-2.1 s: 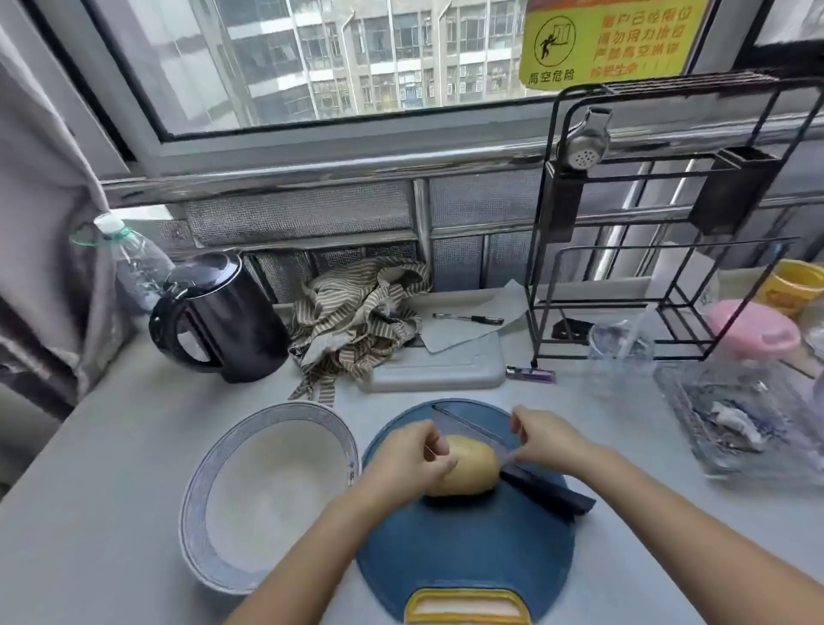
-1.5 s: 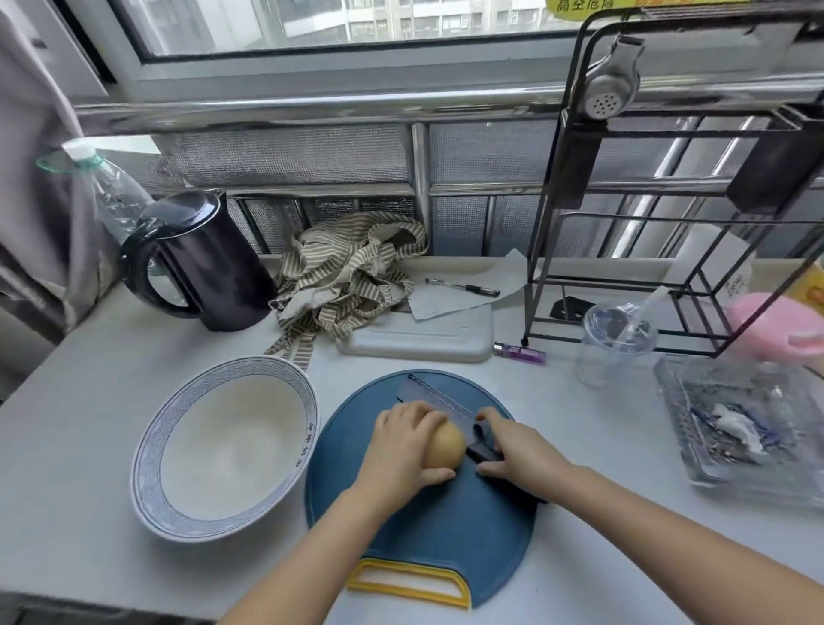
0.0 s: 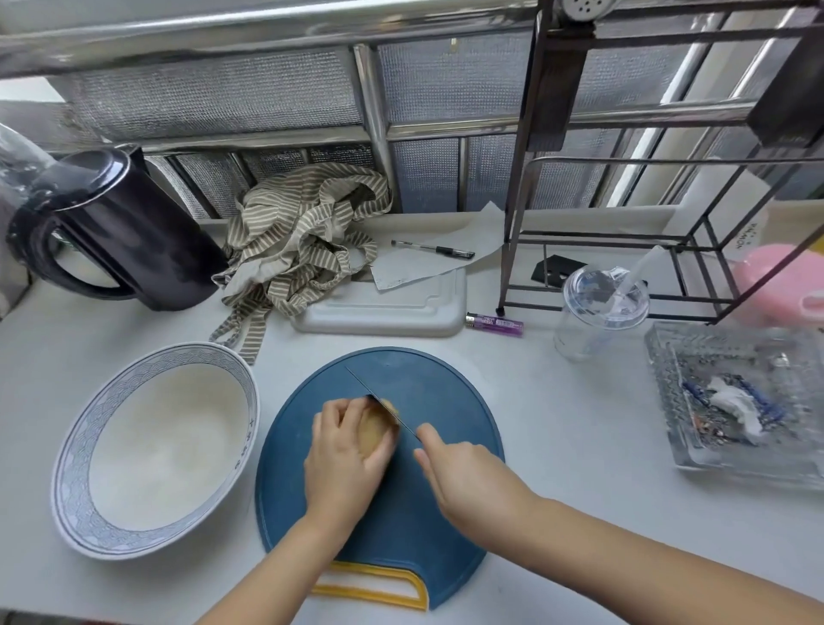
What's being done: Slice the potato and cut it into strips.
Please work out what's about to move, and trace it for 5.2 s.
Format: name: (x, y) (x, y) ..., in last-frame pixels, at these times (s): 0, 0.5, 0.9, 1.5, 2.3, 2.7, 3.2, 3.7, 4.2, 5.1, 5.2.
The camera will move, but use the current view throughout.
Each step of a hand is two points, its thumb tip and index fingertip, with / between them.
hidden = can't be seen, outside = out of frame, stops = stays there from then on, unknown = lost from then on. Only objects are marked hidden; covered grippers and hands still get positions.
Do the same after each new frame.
right hand: (416, 449)/(424, 446) (414, 445)/(425, 449) (406, 436)/(422, 444) (412, 420)/(430, 434) (415, 420)/(436, 437) (414, 420)/(437, 438) (412, 418)/(435, 430) (412, 418)/(432, 431) (403, 425)/(421, 440) (415, 431)/(443, 479) (414, 429)/(443, 478)

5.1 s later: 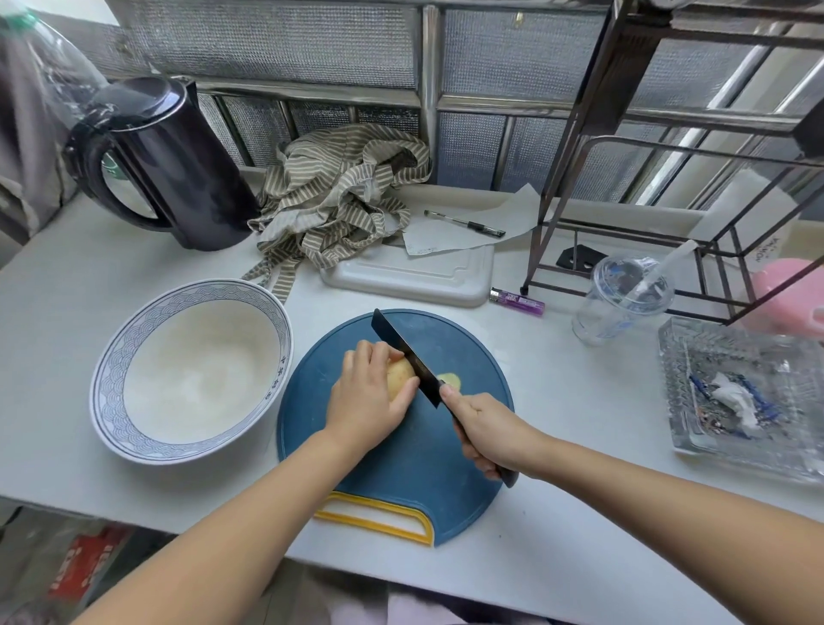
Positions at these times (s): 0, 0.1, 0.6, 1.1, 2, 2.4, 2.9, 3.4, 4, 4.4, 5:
black kitchen knife: (439, 392) (438, 392) (420, 389) (439, 381) (454, 401) (454, 401) (446, 398) (420, 395) (434, 399) (444, 396) (451, 399)
right hand: (441, 383)/(463, 429) (440, 382)/(464, 428) (424, 389)/(437, 429) (444, 376)/(457, 421) (460, 391)/(477, 442) (460, 390)/(477, 441) (448, 388)/(470, 435) (423, 393)/(438, 435) (443, 395)/(451, 441) (453, 387)/(463, 436) (457, 386)/(470, 438)

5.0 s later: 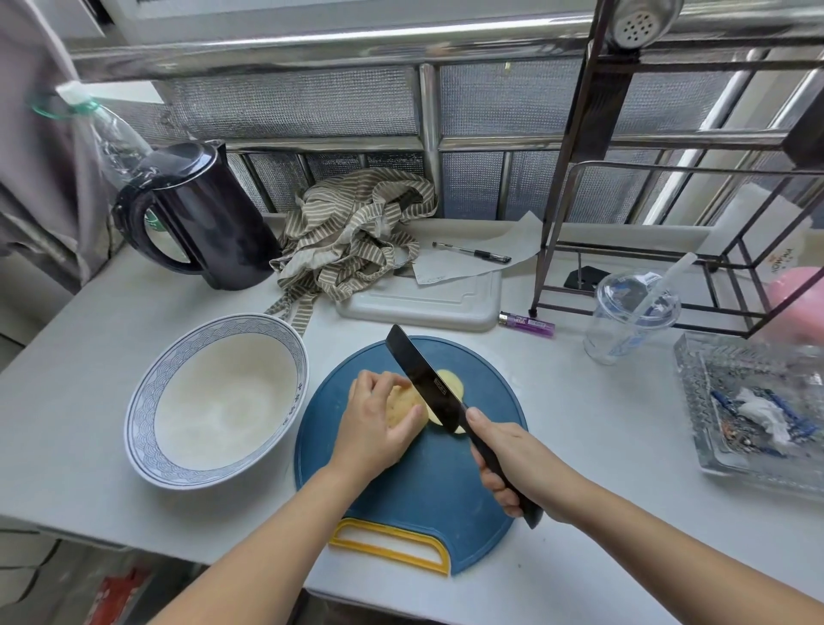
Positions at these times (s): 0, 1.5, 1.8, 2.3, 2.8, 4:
large potato: (397, 408) (392, 406) (395, 405) (399, 413) (355, 398) (356, 386)
black kitchen knife: (458, 417) (434, 436) (446, 460) (434, 431) (492, 416) (507, 400)
stack of potato slices: (447, 390) (447, 390) (447, 390) (447, 390) (447, 390) (449, 413)
left hand: (422, 405)/(409, 386) (419, 400)/(403, 384) (418, 400)/(402, 383) (427, 431)/(406, 377) (402, 370)/(373, 329) (444, 439)/(443, 395)
right hand: (464, 405)/(480, 457) (439, 429)/(457, 470) (453, 451)/(469, 491) (440, 427)/(455, 473) (504, 411)/(520, 464) (500, 406)/(527, 437)

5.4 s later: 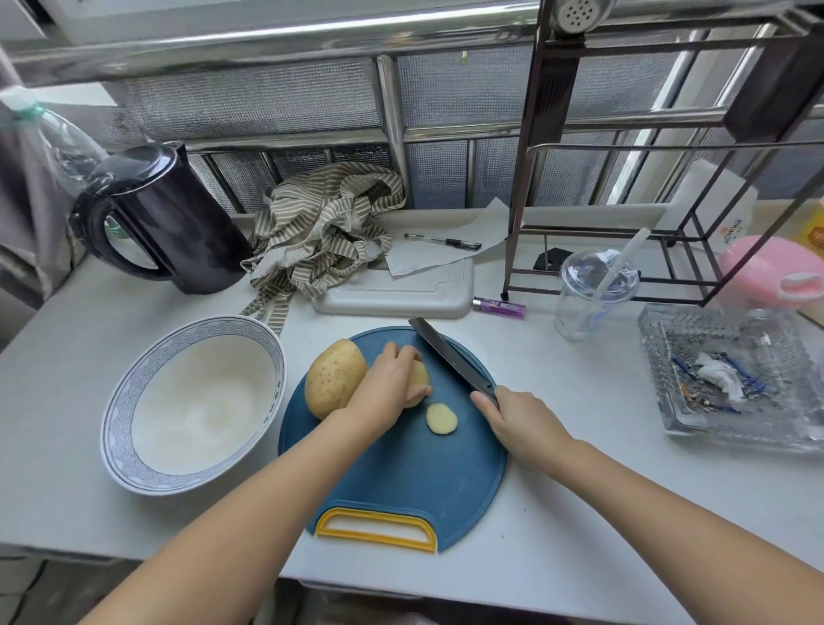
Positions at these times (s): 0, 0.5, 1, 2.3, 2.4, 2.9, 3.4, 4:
stack of potato slices: (413, 383) (398, 435) (395, 441) hidden hidden (389, 443) (388, 444) (420, 402)
small potato end slice: (442, 419) (442, 419) (442, 419) (442, 419) (442, 419) (389, 434) (390, 436) (420, 397)
left hand: (431, 384)/(416, 356) (420, 459)/(403, 400) (414, 450)/(401, 401) (432, 437)/(419, 395) (446, 426)/(435, 387) (384, 416)/(382, 411) (406, 466)/(387, 409) (445, 414)/(406, 369)

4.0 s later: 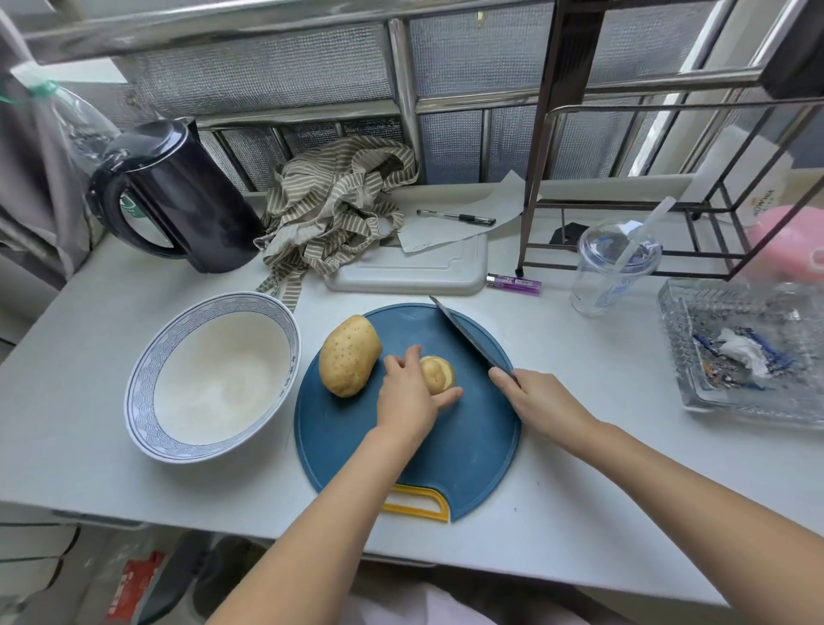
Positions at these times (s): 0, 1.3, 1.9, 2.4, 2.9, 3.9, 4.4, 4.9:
black kitchen knife: (498, 365) (477, 393) (474, 399) (475, 397) (484, 380) (494, 387) (489, 379) (487, 382)
stack of potato slices: (434, 376) (435, 381) (435, 383) (437, 383) (448, 373) stops
left hand: (459, 389)/(420, 345) (450, 394)/(429, 356) (450, 402)/(432, 353) (448, 401)/(436, 358) (463, 383)/(446, 355) (462, 379)/(449, 364) stops
right hand: (492, 368)/(519, 403) (478, 397)/(500, 435) (474, 398)/(495, 438) (478, 398)/(493, 438) (488, 380)/(510, 416) (494, 390)/(528, 427) (491, 377)/(521, 410) (491, 382)/(517, 415)

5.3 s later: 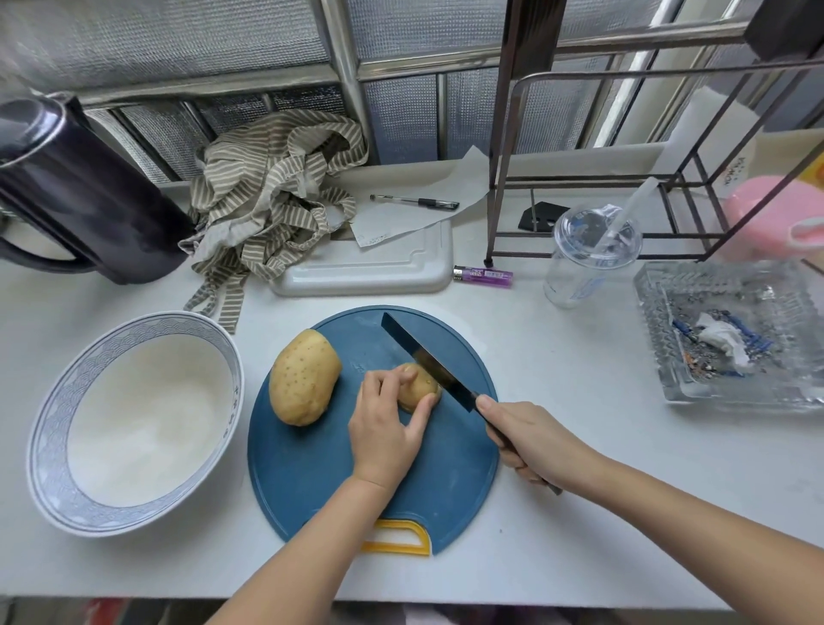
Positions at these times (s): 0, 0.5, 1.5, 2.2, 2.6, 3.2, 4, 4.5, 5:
black kitchen knife: (470, 401) (468, 405) (450, 402) (461, 398) (462, 400) (462, 400) (456, 399) (447, 401) (445, 400)
right hand: (474, 395)/(507, 436) (475, 402)/(508, 438) (454, 396)/(488, 428) (466, 390)/(500, 432) (468, 391)/(503, 432) (468, 391)/(506, 430) (459, 385)/(499, 421) (450, 392)/(486, 431) (450, 392)/(485, 426)

